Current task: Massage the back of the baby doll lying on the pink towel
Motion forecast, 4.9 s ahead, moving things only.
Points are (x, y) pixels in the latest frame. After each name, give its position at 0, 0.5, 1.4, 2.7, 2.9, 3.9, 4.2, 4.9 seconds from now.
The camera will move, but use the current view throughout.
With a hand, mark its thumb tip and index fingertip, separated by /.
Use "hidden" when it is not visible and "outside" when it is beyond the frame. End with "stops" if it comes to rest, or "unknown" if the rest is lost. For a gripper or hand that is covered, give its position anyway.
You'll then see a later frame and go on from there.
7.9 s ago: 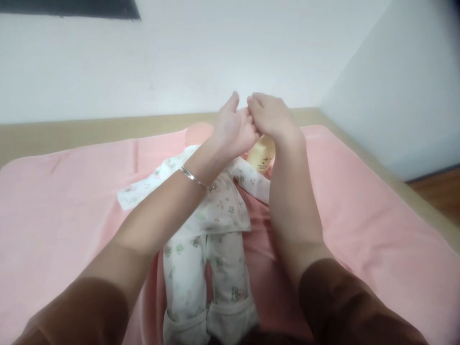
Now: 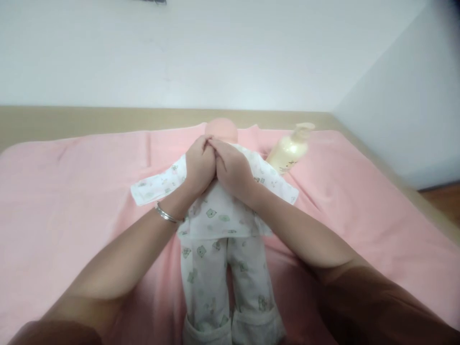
left hand: (210, 145)/(220, 141) (206, 157)/(210, 149) (204, 157)/(211, 153) (204, 159)/(208, 150) (205, 159)/(209, 150) (205, 159)/(212, 151) (204, 158)/(211, 149) (210, 156)/(209, 150)
right hand: (218, 152)/(204, 143) (221, 162)/(221, 145) (212, 180)/(204, 163) (223, 158)/(222, 145) (223, 159)/(222, 145) (222, 163)/(226, 147) (224, 161)/(214, 151) (224, 170)/(222, 156)

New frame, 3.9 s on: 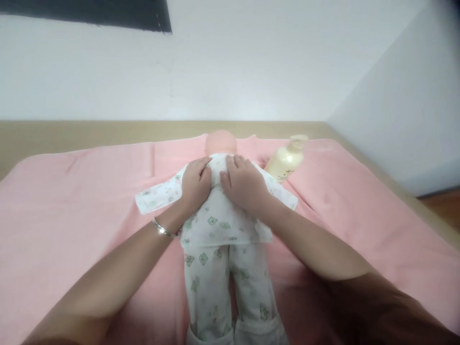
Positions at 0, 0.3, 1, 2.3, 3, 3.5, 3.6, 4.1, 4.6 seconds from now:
left hand: (207, 169)/(214, 161) (206, 168)/(212, 159) (212, 166)/(211, 160) (215, 166)/(216, 169) (214, 167)/(216, 164) (213, 166)/(214, 159) (213, 167)/(215, 160) (218, 179)/(220, 165) (218, 173)/(216, 167)
right hand: (223, 173)/(227, 157) (225, 171)/(215, 161) (225, 179)/(223, 166) (224, 177)/(228, 173) (223, 176)/(228, 167) (223, 174)/(225, 156) (222, 174)/(224, 157) (224, 173)/(225, 159) (228, 171)/(229, 171)

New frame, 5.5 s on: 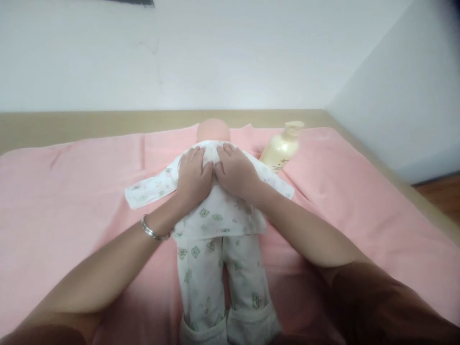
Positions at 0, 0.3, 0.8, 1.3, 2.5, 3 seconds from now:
left hand: (208, 162)/(206, 150) (211, 168)/(209, 154) (205, 160)/(208, 153) (211, 168)/(213, 155) unknown
right hand: (219, 162)/(218, 152) (220, 161)/(219, 147) (218, 167)/(221, 167) (219, 160)/(220, 153) (217, 163)/(206, 150) (220, 159)/(208, 144)

